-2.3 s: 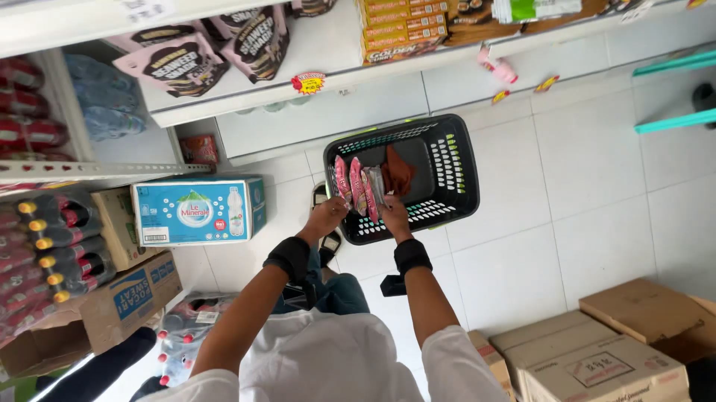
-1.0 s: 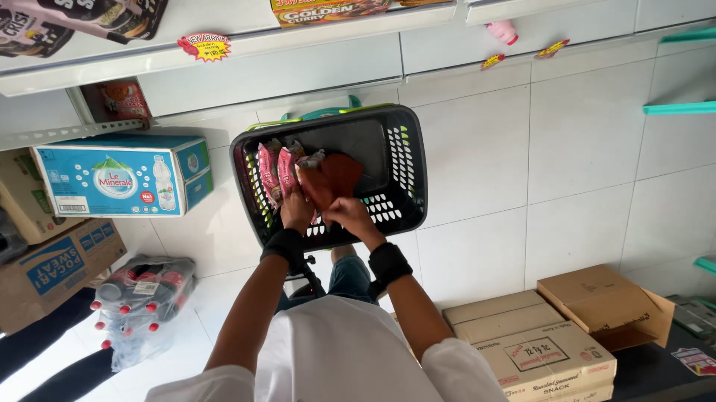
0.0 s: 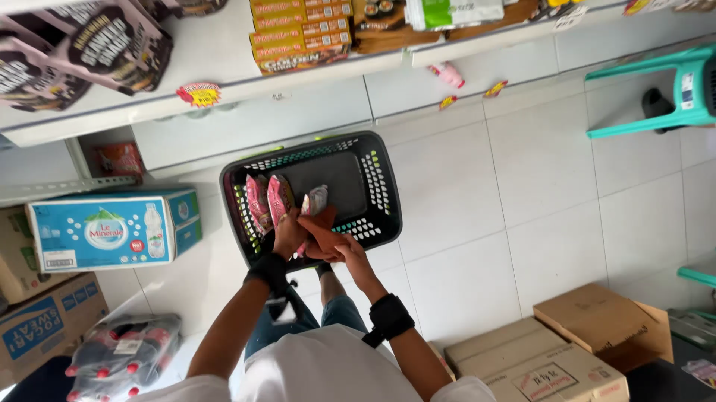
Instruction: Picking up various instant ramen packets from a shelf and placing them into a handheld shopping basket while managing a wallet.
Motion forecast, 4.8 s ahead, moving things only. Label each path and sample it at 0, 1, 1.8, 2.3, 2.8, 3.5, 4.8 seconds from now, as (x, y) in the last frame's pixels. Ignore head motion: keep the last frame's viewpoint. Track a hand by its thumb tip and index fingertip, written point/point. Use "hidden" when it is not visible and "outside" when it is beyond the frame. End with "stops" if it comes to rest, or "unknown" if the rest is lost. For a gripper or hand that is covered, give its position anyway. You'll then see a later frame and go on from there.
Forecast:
brown cloth: (322, 233) (411, 190) (342, 273) (412, 166) (459, 202) (340, 231) (420, 190)
pink Buldak ramen packet: (312, 208) (335, 233) (281, 170) (316, 215) (366, 230) (294, 259) (351, 258)
left hand: (312, 224)/(300, 211) (344, 271)/(332, 244) (279, 252)/(270, 205) (291, 287)/(294, 241) (330, 276)/(328, 220) (278, 276)/(296, 202) (325, 309)/(304, 230)
right hand: (338, 244)/(331, 237) (372, 211)/(381, 139) (319, 317)/(305, 280) (380, 202)/(379, 189) (459, 227)/(416, 185) (341, 282)/(326, 203) (431, 218)/(403, 166)

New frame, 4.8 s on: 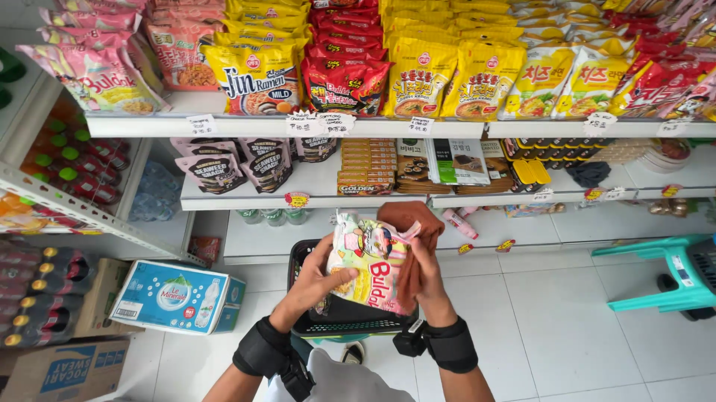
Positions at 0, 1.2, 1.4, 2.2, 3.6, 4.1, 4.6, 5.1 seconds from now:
brown cloth: (412, 229) (411, 264) (415, 280) (370, 264) stops
pink Buldak ramen packet: (373, 265) (364, 279) (355, 281) (318, 291) outside outside outside outside
left hand: (356, 276)/(353, 236) (355, 289)/(353, 274) (342, 294)/(338, 277) (295, 296)/(296, 269) outside outside outside (128, 11)/outside
right hand: (416, 241)/(405, 222) (395, 276)/(395, 262) (408, 267)/(410, 265) (356, 290)/(358, 281) outside outside outside (128, 38)/(137, 27)

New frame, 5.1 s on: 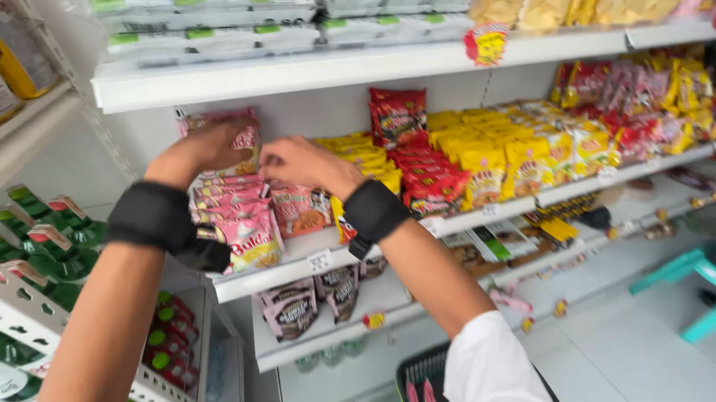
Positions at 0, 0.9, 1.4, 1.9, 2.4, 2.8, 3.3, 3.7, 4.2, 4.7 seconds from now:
brown cloth: (449, 352) (449, 352) (449, 352) (438, 360) (431, 381) (422, 347) (475, 305) (503, 296) (508, 284) (537, 293)
pink Buldak ramen packet: (428, 392) (428, 392) (428, 392) (402, 361) (403, 378) (402, 391) (472, 333) (550, 303) (563, 320) (511, 302)
left hand: (245, 157)/(253, 124) outside outside/(375, 389) outside/(370, 386) outside outside/(375, 389) (439, 375)/(433, 362) (496, 348)/(470, 318) (495, 339)/(473, 306) (440, 326)/(446, 316)
right hand: (261, 174)/(263, 165) outside (456, 390)/(449, 391) (417, 388)/(414, 391) outside (410, 399)/(406, 391) (455, 358)/(463, 348) (489, 328)/(477, 312) (481, 324)/(475, 309) (499, 329)/(489, 306)

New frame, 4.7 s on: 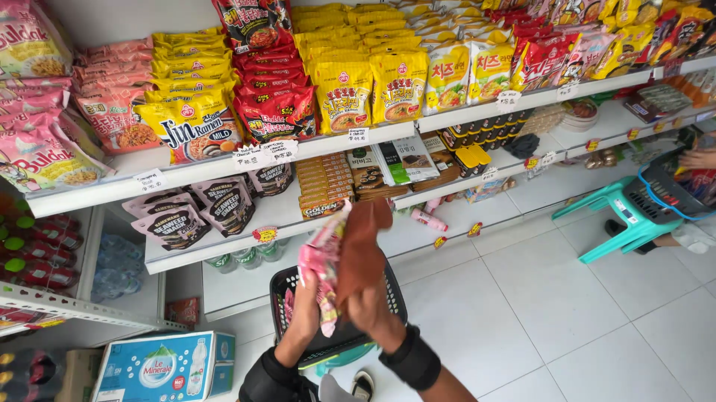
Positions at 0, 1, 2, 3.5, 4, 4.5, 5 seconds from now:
brown cloth: (362, 251) (358, 259) (382, 293) (353, 259) (378, 261) (379, 276) (361, 287)
pink Buldak ramen packet: (324, 262) (313, 255) (336, 280) (332, 311) (329, 275) (336, 278) (356, 263)
left hand: (307, 273)/(328, 260) (321, 293)/(322, 278) (298, 275)/(319, 271) (325, 295)/(341, 292) (301, 278)/(327, 267) (318, 274)/(336, 269) (351, 295)/(328, 251)
right hand: (350, 281)/(347, 256) (328, 298)/(323, 275) (374, 295)/(371, 256) (335, 311)/(336, 274) (365, 297)/(374, 263) (380, 268)/(385, 258) (383, 272)/(376, 254)

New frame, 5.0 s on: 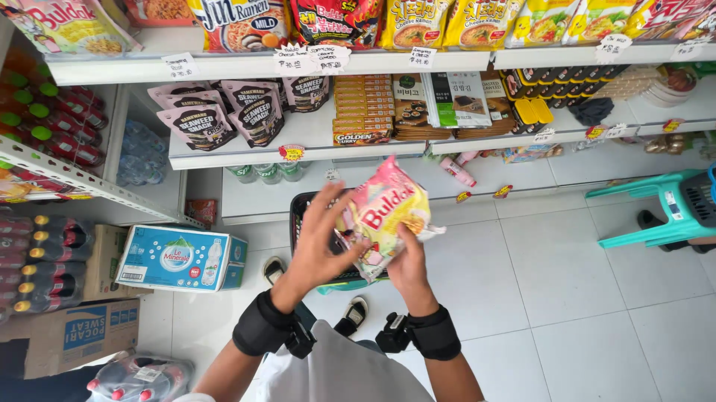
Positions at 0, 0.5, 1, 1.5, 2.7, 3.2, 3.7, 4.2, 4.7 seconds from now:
pink Buldak ramen packet: (384, 216) (277, 231) (198, 266) outside outside outside outside hidden hidden
left hand: (366, 244)/(350, 193) (264, 252)/(252, 208) (196, 274)/(196, 243) (83, 145)/(64, 118) outside outside outside (208, 209)/(212, 195) (262, 277)/(265, 273)
right hand: (402, 226)/(397, 205) (343, 256)/(347, 223) (256, 283)/(262, 259) (176, 129)/(176, 95) outside outside outside (276, 217)/(276, 205) (361, 319)/(361, 310)

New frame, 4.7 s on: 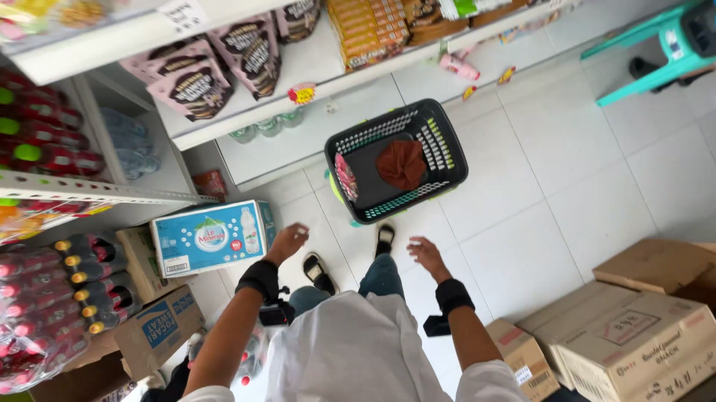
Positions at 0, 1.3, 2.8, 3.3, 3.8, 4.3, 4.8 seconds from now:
brown cloth: (402, 163) (375, 200) (427, 141) (422, 148) (418, 163) (455, 208) (487, 143)
pink Buldak ramen packet: (346, 176) (329, 206) (383, 112) (379, 102) (366, 100) (398, 158) (434, 117)
left hand: (308, 235)/(308, 230) (338, 208)/(331, 213) (380, 170)/(384, 159) (371, 174)/(374, 165) (364, 165)/(367, 162) (374, 186)/(382, 173) (468, 187)/(447, 98)
right hand: (411, 249)/(408, 241) (383, 199)/(383, 199) (391, 184)/(394, 149) (390, 203)/(389, 162) (385, 211)/(382, 172) (439, 185)/(452, 115) (452, 212)/(467, 153)

